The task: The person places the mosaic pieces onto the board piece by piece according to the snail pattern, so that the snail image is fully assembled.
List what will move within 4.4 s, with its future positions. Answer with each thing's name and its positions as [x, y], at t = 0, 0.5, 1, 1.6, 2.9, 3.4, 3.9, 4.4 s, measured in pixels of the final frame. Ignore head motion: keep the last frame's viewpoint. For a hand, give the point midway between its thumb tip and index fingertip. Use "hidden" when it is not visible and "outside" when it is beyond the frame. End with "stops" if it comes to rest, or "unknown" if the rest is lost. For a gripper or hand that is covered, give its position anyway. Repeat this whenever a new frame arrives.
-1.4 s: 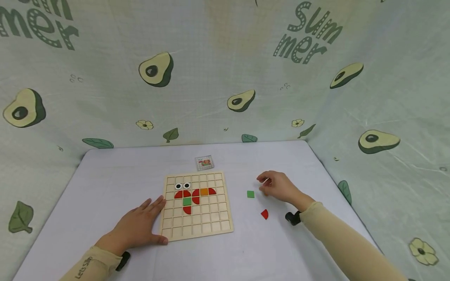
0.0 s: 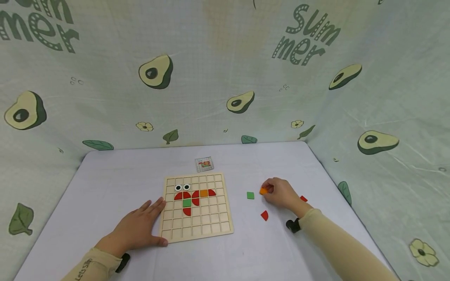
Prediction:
orange square tile: [264, 191] [240, 188] [208, 196] [205, 201] stops
red quarter-circle tile: [265, 215] [265, 215] [265, 215] [265, 215] [265, 215] [265, 215] [263, 215] [257, 210]
right hand: [266, 195] [242, 192] [208, 200] [206, 203] [219, 196] [256, 206] [264, 219] [258, 215]

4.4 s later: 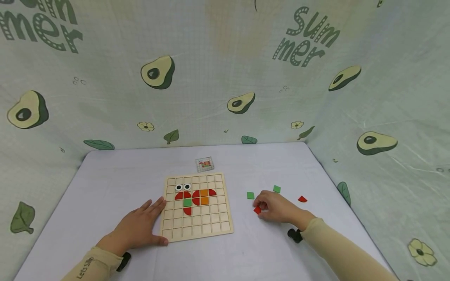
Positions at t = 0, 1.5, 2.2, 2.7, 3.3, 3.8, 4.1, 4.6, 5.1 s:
red quarter-circle tile: [257, 210] [255, 209] [255, 209] [239, 202] [215, 199] stops
right hand: [258, 215] [256, 214] [255, 214] [239, 206] [215, 203] [213, 202] [214, 202] [223, 198] [242, 199]

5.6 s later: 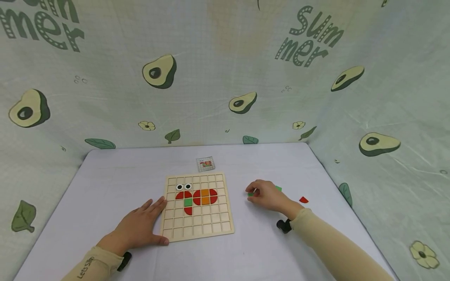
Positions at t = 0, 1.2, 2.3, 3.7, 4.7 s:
green square tile: [250, 194] [252, 195] [251, 196] [202, 207] [197, 210]
right hand: [249, 199] [255, 199] [253, 199] [204, 210] [198, 213]

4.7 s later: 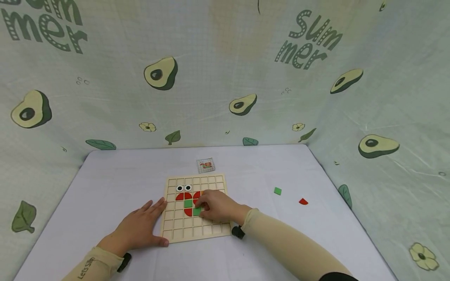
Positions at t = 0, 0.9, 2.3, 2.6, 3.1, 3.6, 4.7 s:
green square tile: [278, 191] hidden [278, 191] [273, 189] [238, 192] [209, 207] [206, 210]
right hand: [198, 214] [262, 192] [280, 194] [275, 193] [239, 195] [209, 211] [207, 213]

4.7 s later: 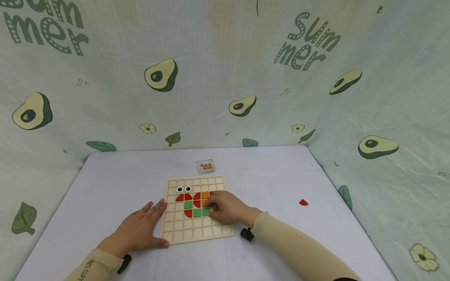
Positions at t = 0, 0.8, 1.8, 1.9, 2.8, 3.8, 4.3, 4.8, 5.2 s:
red quarter-circle tile: [304, 202] [304, 202] [297, 200] [295, 200] [292, 199] [287, 198] [273, 197] [232, 201] [218, 208]
right hand: [207, 214] [264, 199] [298, 204] [295, 204] [293, 203] [288, 201] [274, 201] [232, 205] [216, 212]

